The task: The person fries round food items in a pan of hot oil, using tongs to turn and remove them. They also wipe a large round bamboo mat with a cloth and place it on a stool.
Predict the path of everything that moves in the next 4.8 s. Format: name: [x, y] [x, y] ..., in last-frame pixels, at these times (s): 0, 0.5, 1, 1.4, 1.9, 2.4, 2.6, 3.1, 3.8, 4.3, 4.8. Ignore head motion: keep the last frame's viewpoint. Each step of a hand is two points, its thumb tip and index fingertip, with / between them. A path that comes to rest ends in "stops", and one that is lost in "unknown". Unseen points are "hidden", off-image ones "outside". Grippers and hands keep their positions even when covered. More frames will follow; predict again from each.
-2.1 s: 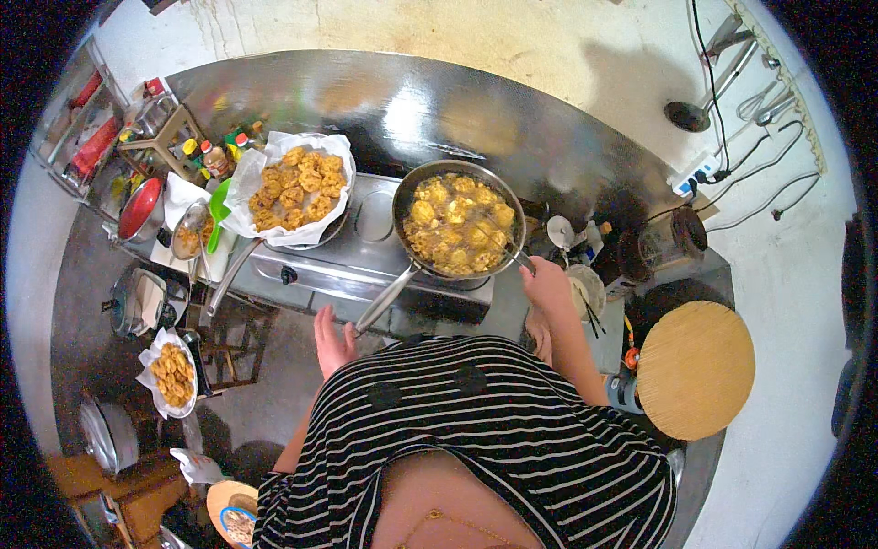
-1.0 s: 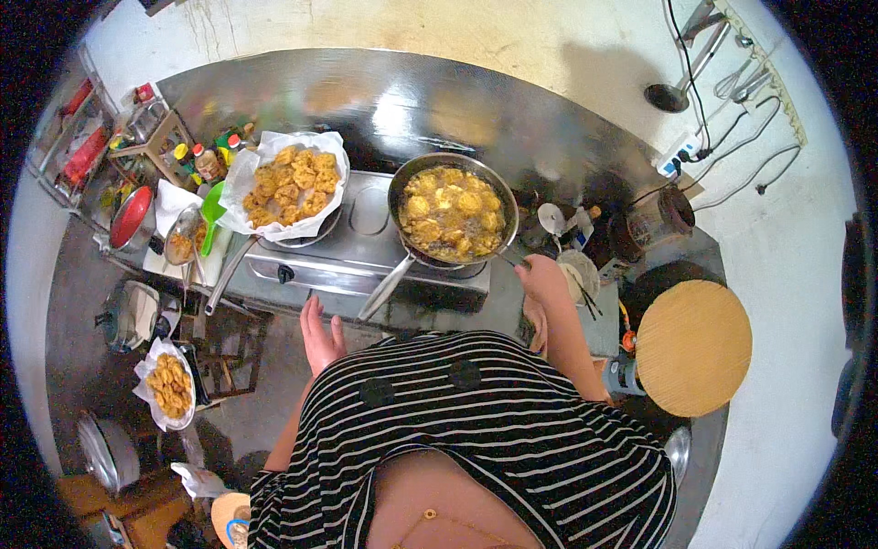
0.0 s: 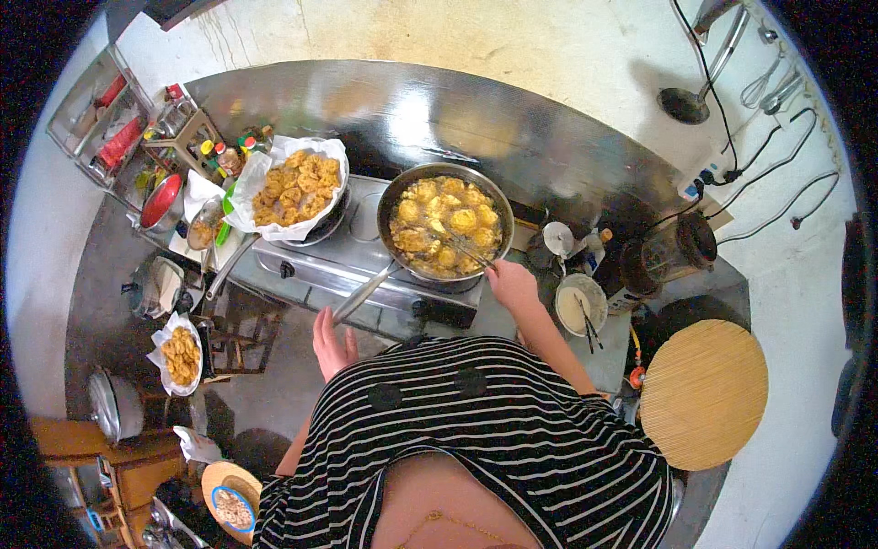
metal tongs: [462, 246] [463, 252] [458, 279] [464, 275] [518, 269] [521, 265] [526, 261] [512, 235] [474, 221] [491, 224] [476, 236]
left hand: [349, 330]/[328, 310] [348, 322]/[329, 299] [345, 316]/[327, 294] [346, 312]/[327, 290] [346, 313]/[327, 291] [343, 318]/[324, 295] [342, 318]/[322, 297] [341, 319]/[320, 297] [334, 325]/[312, 306] [327, 333]/[302, 316] [326, 336]/[299, 319]
right hand: [488, 272]/[494, 267] [493, 274]/[484, 287] [487, 306]/[487, 321] [490, 303]/[497, 308] [530, 285]/[541, 284] [540, 280]/[553, 279] [544, 275]/[559, 271] [527, 251]/[542, 248] [493, 238]/[503, 240] [516, 246]/[523, 255] [497, 257]/[511, 258]

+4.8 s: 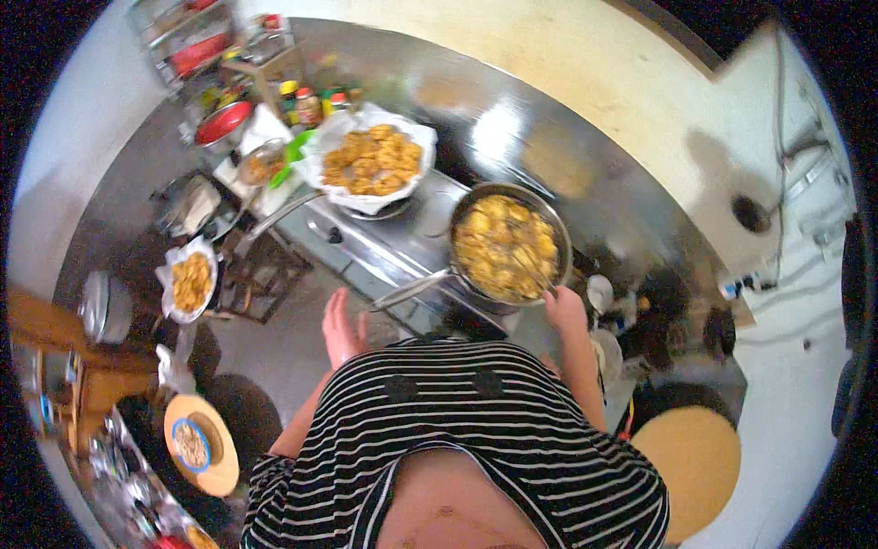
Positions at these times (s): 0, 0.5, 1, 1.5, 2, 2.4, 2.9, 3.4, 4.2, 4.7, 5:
metal tongs: [532, 268] [547, 226] [489, 180] [524, 161] [257, 222] [106, 393] outside outside hidden hidden hidden
left hand: [363, 316]/[343, 291] [355, 343]/[325, 324] [328, 380]/[293, 374] [325, 406]/[294, 396] [237, 465]/[213, 470] outside outside outside unknown
right hand: [545, 294]/[556, 298] [559, 268]/[564, 260] [512, 233]/[508, 214] [484, 225]/[486, 211] [296, 271]/[296, 267] [142, 405]/[143, 402] outside outside unknown

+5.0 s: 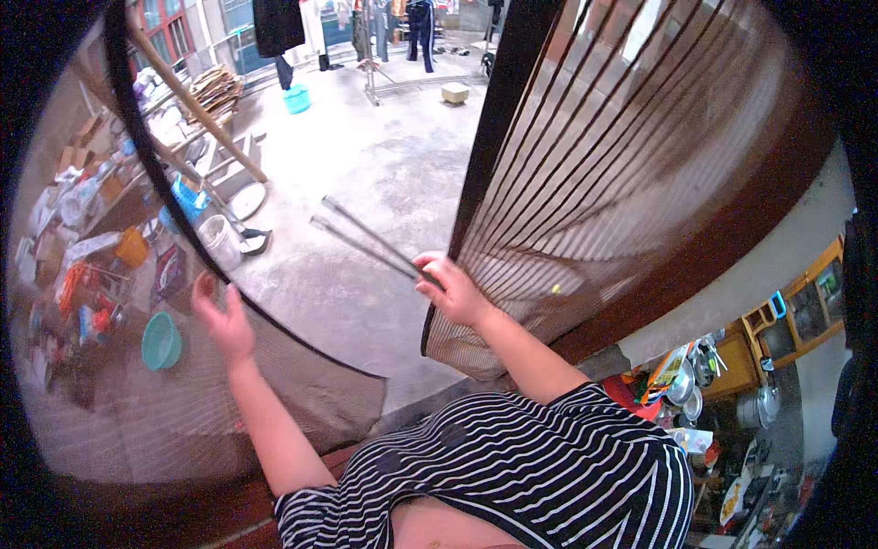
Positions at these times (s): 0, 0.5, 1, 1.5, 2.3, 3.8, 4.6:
metal tongs: [373, 244] [576, 193] [574, 196] [557, 182] [512, 169] [530, 202] [546, 222]
brown mesh curtain panel: [137, 329] [266, 382] [215, 400] [185, 501] [223, 525] [274, 372] [259, 382]
brown mesh curtain panel: [590, 192] [663, 321] [651, 329] [575, 297] [577, 279] [657, 292] [671, 306]
left hand: [229, 287]/[204, 275] [183, 340]/[158, 347] [185, 351]/[167, 369] [191, 400]/[188, 429] [227, 441]/[226, 463] [216, 370]/[210, 384] [219, 375]/[213, 393]
right hand: [423, 285]/[424, 275] [584, 242]/[582, 243] [587, 246]/[587, 245] [576, 233]/[573, 229] [541, 217]/[538, 211] [552, 244]/[554, 244] [566, 270]/[566, 273]

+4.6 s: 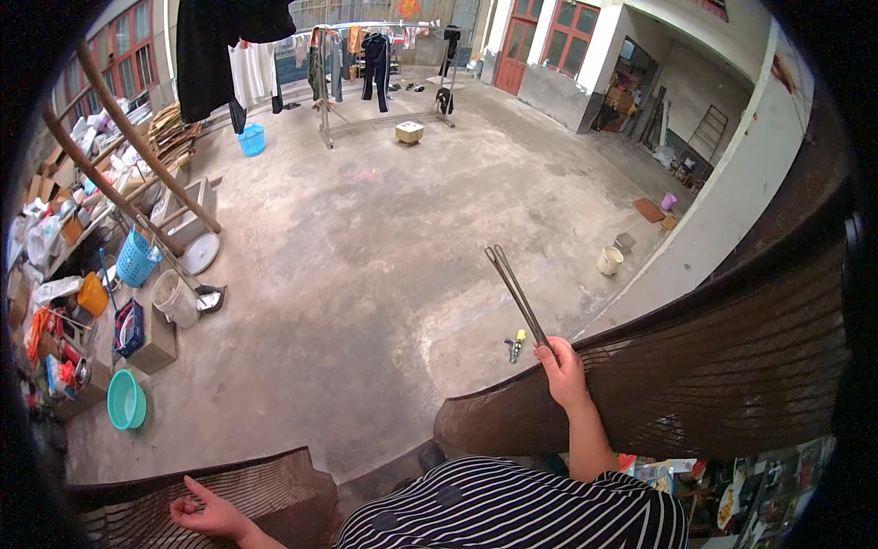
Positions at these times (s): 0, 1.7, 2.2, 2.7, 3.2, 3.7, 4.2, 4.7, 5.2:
metal tongs: [517, 296] [395, 506] outside hidden hidden hidden hidden hidden hidden
brown mesh curtain panel: [226, 501] [120, 485] [344, 524] hidden hidden hidden hidden hidden hidden
brown mesh curtain panel: [658, 377] [501, 338] [637, 546] [637, 546] hidden hidden hidden hidden hidden
left hand: [184, 480]/[181, 498] [206, 419]/[182, 418] outside outside outside outside outside unknown
right hand: [542, 349]/[541, 350] [479, 540]/[468, 524] outside unknown

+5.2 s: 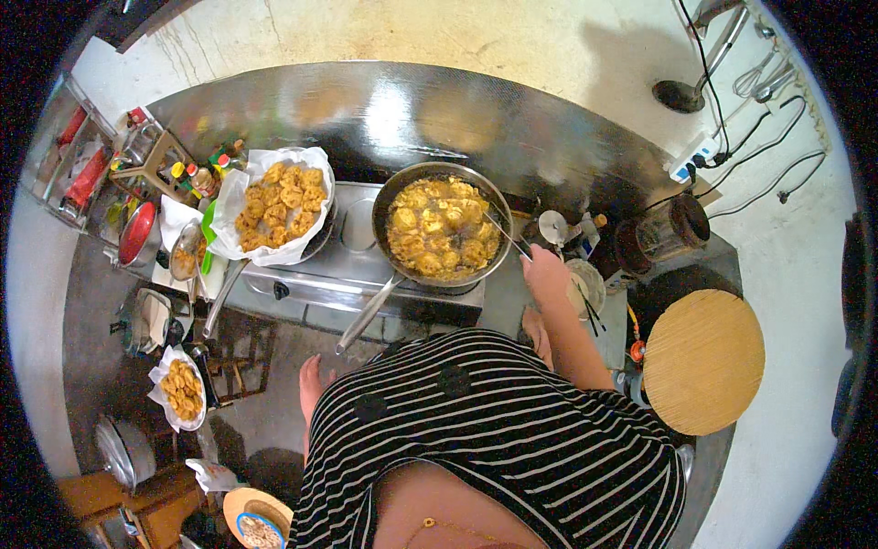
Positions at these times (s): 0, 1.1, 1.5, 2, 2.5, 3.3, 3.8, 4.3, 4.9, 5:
metal tongs: [506, 232] [459, 236] [455, 229] [484, 227] [487, 234] [473, 230] [478, 236] [469, 250] [462, 252] [471, 255]
right hand: [524, 259]/[535, 255] [486, 256]/[496, 245] [482, 250]/[483, 249] [507, 254]/[515, 244] [517, 267]/[521, 249] [500, 248]/[497, 258] [498, 263]/[509, 254] [498, 280]/[509, 262] [486, 276]/[496, 257] [495, 282]/[505, 263]

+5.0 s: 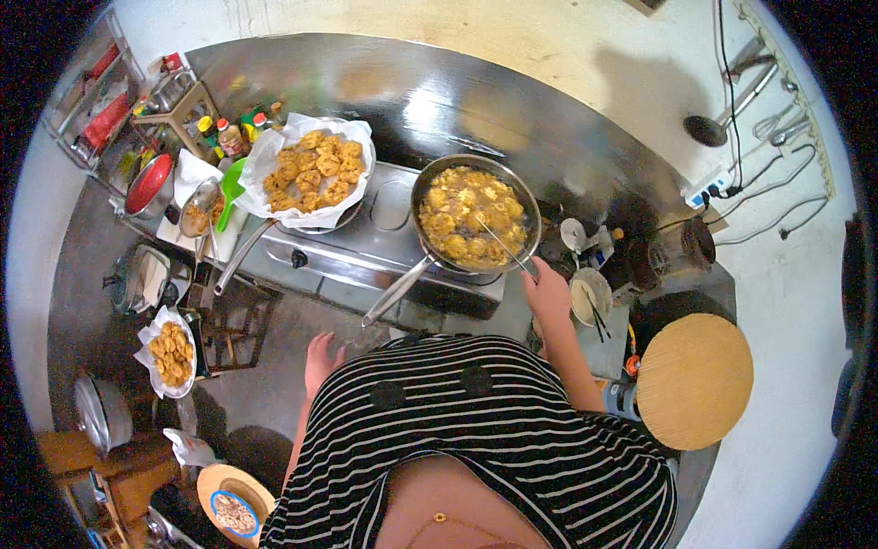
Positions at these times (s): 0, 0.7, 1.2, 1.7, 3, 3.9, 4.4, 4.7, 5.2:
metal tongs: [505, 247] [527, 242] [374, 253] [218, 512] outside outside outside outside outside
left hand: [341, 351]/[330, 335] [323, 374]/[311, 359] [330, 483]/[317, 477] outside/[262, 536] outside outside outside outside outside
right hand: [525, 275]/[535, 259] [518, 304]/[520, 306] [413, 310]/[412, 297] [246, 511]/[238, 499] outside outside outside outside outside

